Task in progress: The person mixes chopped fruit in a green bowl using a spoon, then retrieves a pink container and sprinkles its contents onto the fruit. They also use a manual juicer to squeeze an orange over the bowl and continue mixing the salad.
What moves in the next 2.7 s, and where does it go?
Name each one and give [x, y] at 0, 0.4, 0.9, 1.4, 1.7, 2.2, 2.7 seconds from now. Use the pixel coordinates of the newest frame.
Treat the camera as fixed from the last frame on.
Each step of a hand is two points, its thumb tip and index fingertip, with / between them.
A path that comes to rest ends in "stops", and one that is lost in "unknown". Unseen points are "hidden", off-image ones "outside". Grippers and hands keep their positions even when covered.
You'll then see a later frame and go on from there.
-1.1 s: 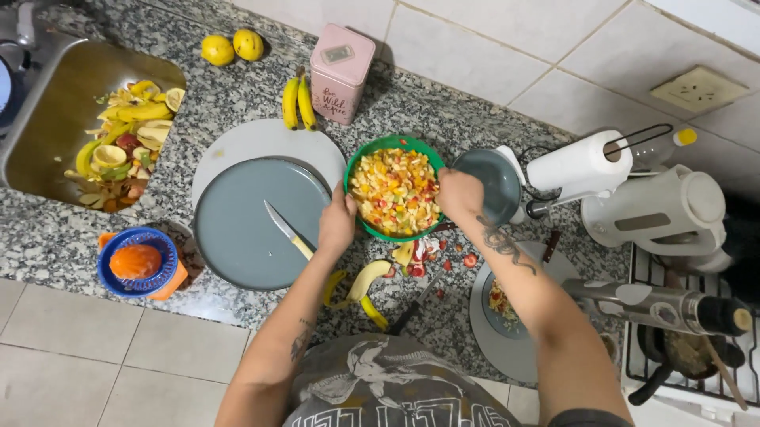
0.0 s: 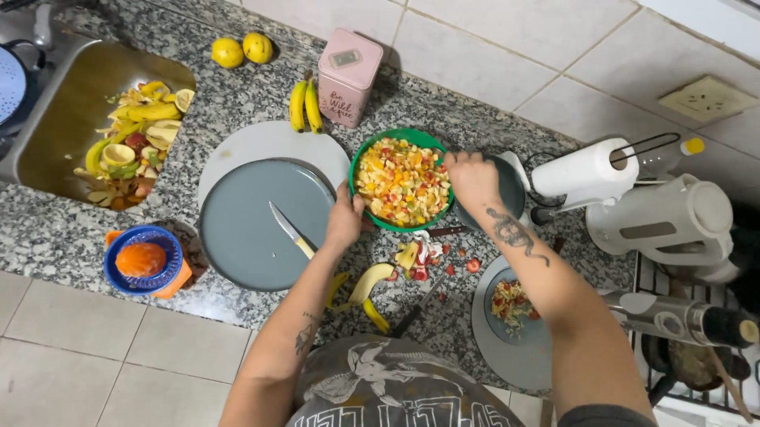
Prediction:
metal spoon: [441, 165] [428, 178] [429, 159] [445, 174] [442, 172] [438, 169] [447, 175]
left hand: [363, 197]/[352, 182] [368, 207]/[355, 190] [371, 203]/[358, 190] [365, 181]/[359, 171] [364, 197]/[358, 185] stops
right hand: [458, 166]/[455, 166] [436, 182]/[438, 181] [465, 170]/[459, 168] [459, 177]/[456, 177] [445, 196]/[447, 191] [467, 186]/[456, 178] [472, 193]/[467, 187]

